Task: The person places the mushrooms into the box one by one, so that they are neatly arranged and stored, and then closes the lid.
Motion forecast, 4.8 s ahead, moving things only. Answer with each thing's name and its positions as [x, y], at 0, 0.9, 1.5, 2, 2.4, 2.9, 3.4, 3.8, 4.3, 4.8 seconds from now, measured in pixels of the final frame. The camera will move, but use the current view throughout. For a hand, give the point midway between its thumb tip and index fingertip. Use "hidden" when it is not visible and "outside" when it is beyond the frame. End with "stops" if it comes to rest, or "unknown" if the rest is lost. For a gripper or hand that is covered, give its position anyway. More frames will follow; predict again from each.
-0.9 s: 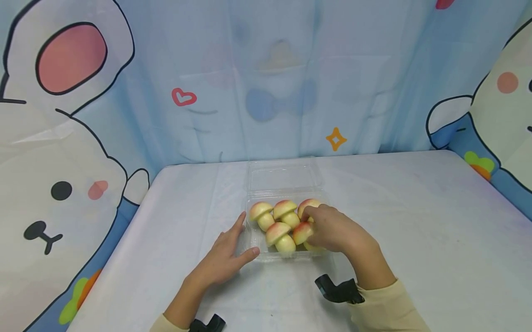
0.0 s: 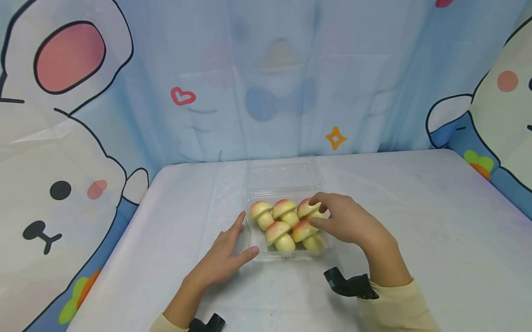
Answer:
right hand: [322, 214] [339, 186] [334, 186] [334, 184] [334, 184] [335, 184] [340, 185] [338, 187] [338, 189] [342, 191]

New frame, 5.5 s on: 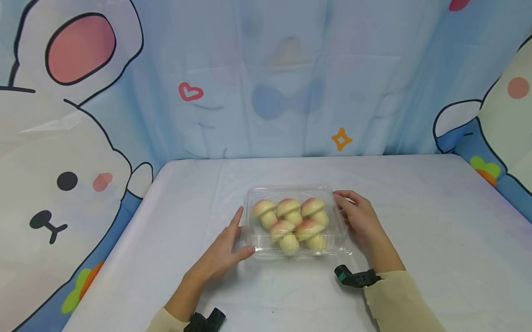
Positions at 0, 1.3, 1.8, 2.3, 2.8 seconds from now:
cream mushroom with pink cap: [312, 234] [312, 234] [308, 225] stops
right hand: [346, 194] [355, 221] [350, 214] stops

